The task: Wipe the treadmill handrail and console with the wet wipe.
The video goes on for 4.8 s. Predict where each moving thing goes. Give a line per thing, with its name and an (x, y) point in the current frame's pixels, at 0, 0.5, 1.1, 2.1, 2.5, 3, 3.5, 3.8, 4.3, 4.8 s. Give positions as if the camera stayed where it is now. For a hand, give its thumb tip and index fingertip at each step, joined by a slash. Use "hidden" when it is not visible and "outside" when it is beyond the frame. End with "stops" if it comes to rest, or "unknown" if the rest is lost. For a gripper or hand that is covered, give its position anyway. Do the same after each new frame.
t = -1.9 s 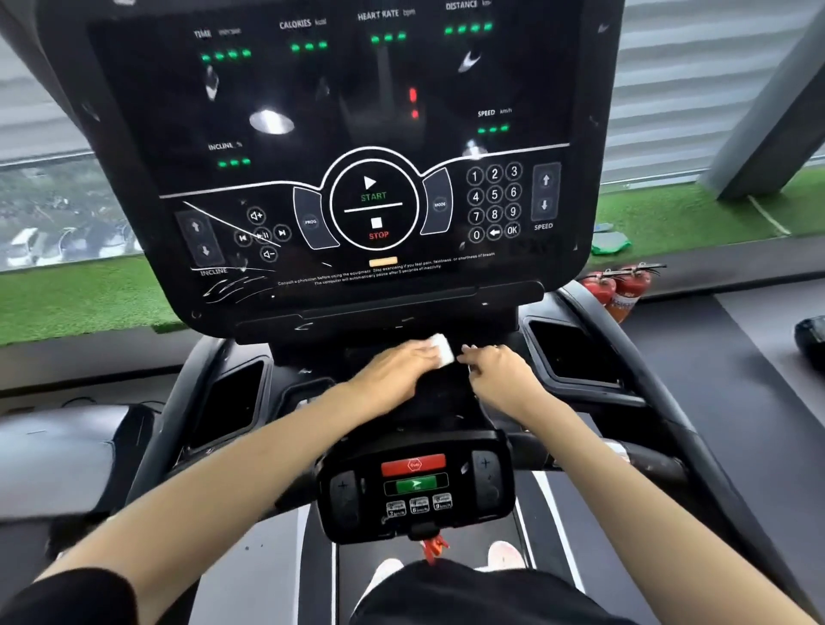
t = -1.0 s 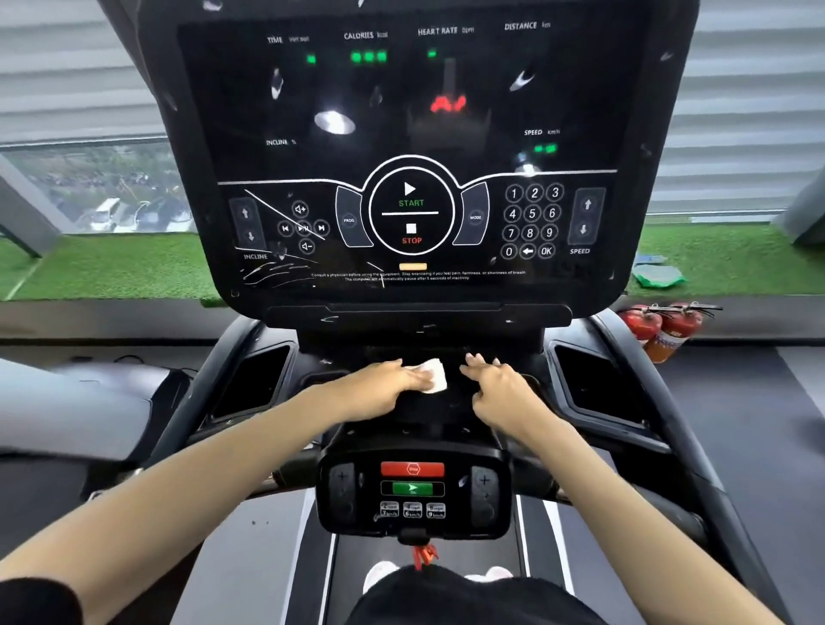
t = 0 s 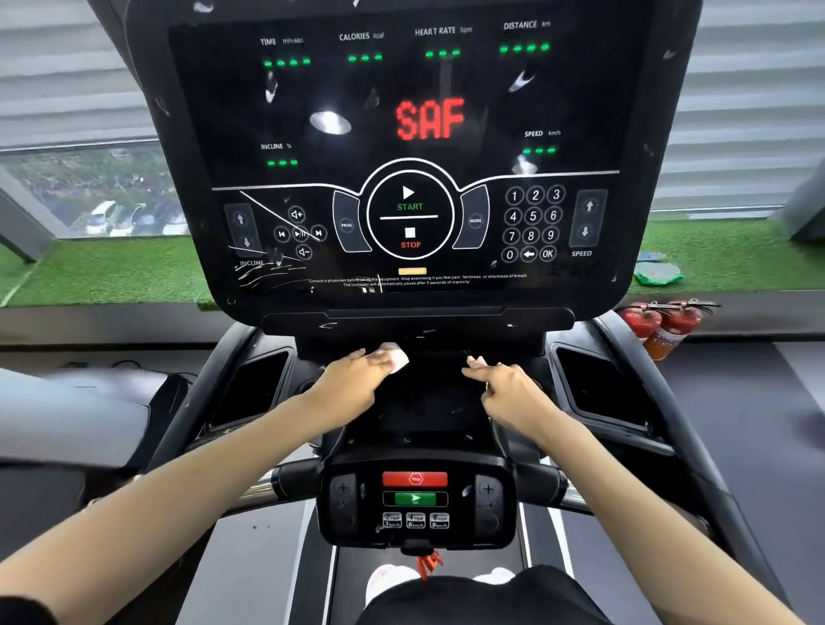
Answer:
white wet wipe: (394, 358) (433, 357) (386, 362) (383, 390) (399, 392) (435, 366) (466, 391) (444, 393) (468, 402) (401, 420)
left hand: (363, 375)/(397, 351) (385, 373)/(433, 347) (350, 370)/(394, 353) (335, 393)/(387, 389) (346, 389)/(400, 390) (386, 375)/(436, 371) (413, 395)/(467, 400) (390, 390)/(443, 393) (408, 399)/(463, 408) (354, 414)/(390, 434)
right hand: (496, 392)/(463, 362) (496, 393)/(464, 371) (492, 396)/(461, 378) (490, 400)/(460, 380) (499, 401)/(463, 366) (506, 399)/(476, 346) (490, 419)/(480, 408) (491, 429)/(475, 427) (495, 432)/(475, 431) (494, 429)/(479, 435)

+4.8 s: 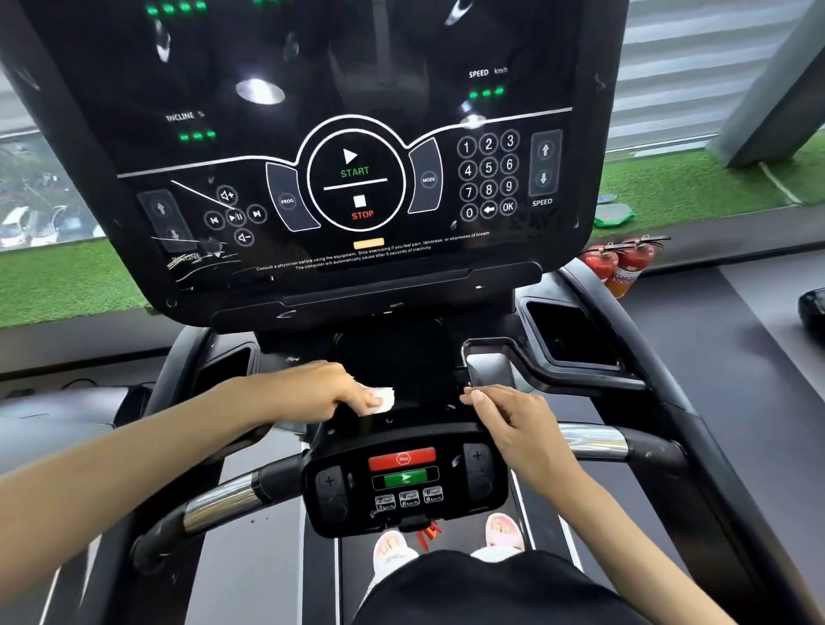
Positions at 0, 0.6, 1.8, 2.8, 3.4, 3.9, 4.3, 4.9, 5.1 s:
white wet wipe: (380, 399) (385, 355) (381, 399) (385, 405) (404, 395) (398, 379) (315, 360) (344, 422) (373, 418)
left hand: (331, 402)/(372, 416) (327, 363)/(383, 362) (327, 400)/(365, 416) (350, 409)/(382, 417) (342, 399)/(401, 400) (361, 373)/(402, 381) (298, 366)/(326, 353) (334, 427)/(350, 419) (342, 431)/(372, 427)
right hand: (475, 395)/(461, 403) (481, 392)/(459, 400) (481, 392)/(460, 403) (484, 394)/(461, 403) (483, 391)/(460, 401) (483, 391)/(459, 401) (479, 398)/(461, 397) (469, 402)/(461, 420) (476, 400)/(462, 416)

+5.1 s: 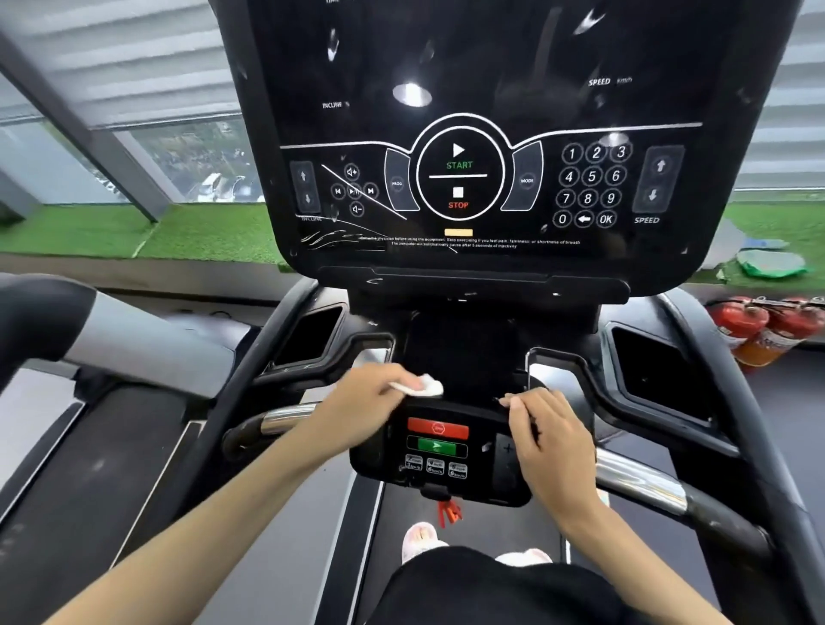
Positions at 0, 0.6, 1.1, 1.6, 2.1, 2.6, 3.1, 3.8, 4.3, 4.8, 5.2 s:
white wet wipe: (423, 387) (393, 384) (387, 385) (371, 389) (394, 387) (414, 387) (465, 393) (493, 398) (495, 399) (529, 408) (522, 406)
left hand: (394, 389)/(420, 393) (364, 389)/(399, 387) (359, 392)/(391, 385) (352, 399)/(381, 386) (364, 386)/(398, 385) (387, 382)/(418, 385) (437, 388)/(471, 393) (462, 392)/(496, 399) (464, 392)/(504, 399) (493, 392)/(531, 406) (491, 390)/(527, 403)
right hand: (520, 396)/(506, 410) (519, 396)/(509, 411) (520, 397)/(509, 412) (523, 397)/(510, 411) (523, 397)/(508, 410) (522, 396)/(511, 413) (532, 408)/(519, 405) (549, 440)/(538, 437) (552, 430)/(542, 435) (552, 439)/(544, 442) (567, 434)/(557, 432)

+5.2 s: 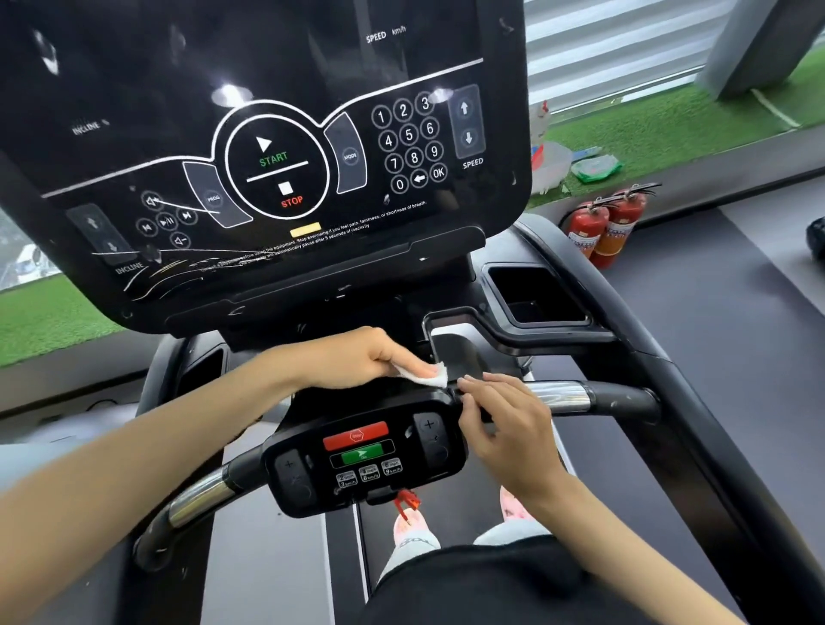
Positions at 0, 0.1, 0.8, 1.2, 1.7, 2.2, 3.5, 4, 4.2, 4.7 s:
white wet wipe: (431, 376) (443, 368) (340, 397) (266, 371) (264, 385) (165, 321) (230, 313) (266, 308) (204, 328) (192, 334)
left hand: (397, 374)/(434, 371) (399, 362)/(448, 365) (308, 407)/(342, 393) (239, 386)/(277, 364) (241, 401)/(270, 384) (155, 365)/(159, 326) (206, 346)/(224, 314) (241, 340)/(263, 308) (182, 360)/(201, 328) (167, 371)/(187, 333)
right hand: (475, 386)/(468, 386) (476, 379)/(473, 398) (415, 371)/(413, 390) (380, 379)/(386, 398) (347, 379)/(371, 402) (288, 333)/(273, 294) (308, 320)/(271, 274) (309, 321)/(273, 275) (307, 318)/(267, 271) (309, 319)/(268, 270)

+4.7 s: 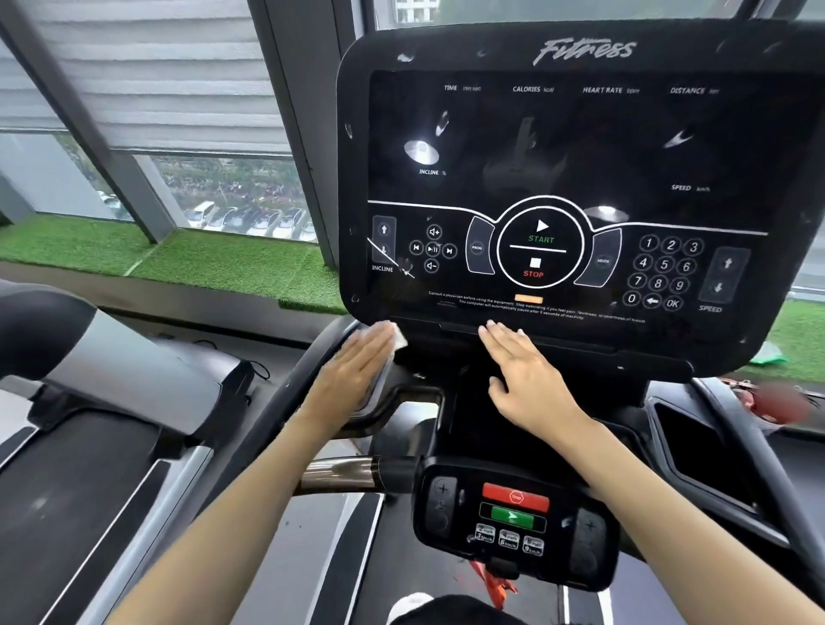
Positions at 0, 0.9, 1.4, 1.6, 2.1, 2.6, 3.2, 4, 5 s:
white wet wipe: (396, 336) (433, 393) (439, 380) (419, 363) (472, 329) (458, 326) (535, 344) (534, 347) (566, 357)
left hand: (365, 355)/(391, 334) (422, 398)/(438, 377) (448, 393)/(430, 372) (407, 364)/(408, 361) (465, 344)/(470, 339) (451, 344)/(459, 335) (527, 357)/(537, 355) (525, 353)/(531, 358) (561, 361)/(567, 361)
right hand: (496, 370)/(484, 316) (450, 379)/(453, 373) (447, 369)/(452, 360) (461, 361)/(459, 355) (513, 377)/(496, 341) (512, 372)/(494, 334) (588, 390)/(572, 354) (597, 389)/(576, 385) (606, 384)/(585, 386)

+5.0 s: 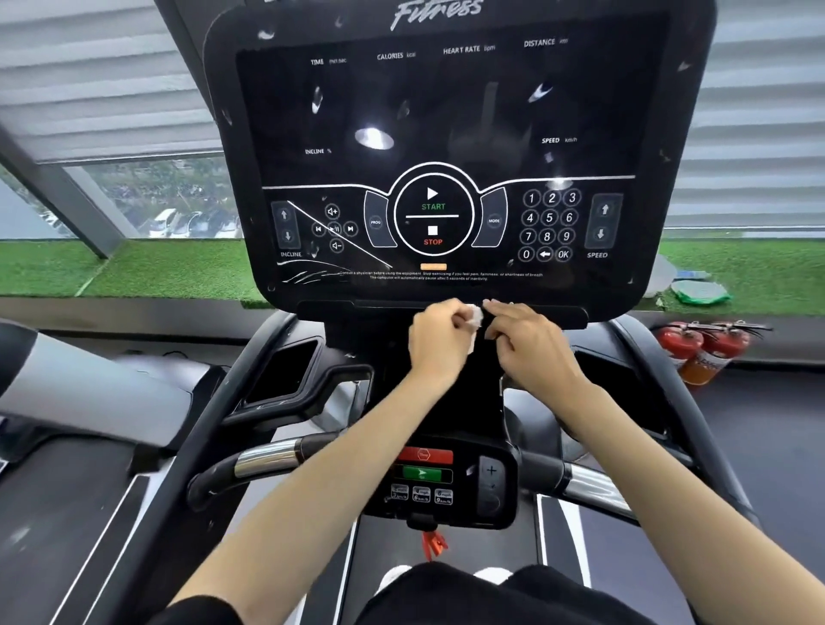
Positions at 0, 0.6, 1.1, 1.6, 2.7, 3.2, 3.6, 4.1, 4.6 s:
white wet wipe: (472, 318) (464, 322) (481, 321) (507, 313) (585, 313) (592, 315) (465, 295) (351, 298) (268, 322)
left hand: (467, 323)/(474, 322) (469, 321)/(470, 324) (482, 324)/(482, 322) (503, 317)/(507, 313) (574, 327)/(588, 319) (584, 326)/(600, 323) (458, 309)/(461, 301) (337, 314)/(347, 306) (264, 326)/(269, 327)
right hand: (510, 339)/(492, 343) (585, 353)/(559, 359) (597, 346)/(577, 360) (598, 344)/(580, 358) (600, 333)/(606, 303) (609, 343)/(602, 307) (576, 351)/(560, 299) (441, 338)/(420, 296) (393, 337)/(377, 300)

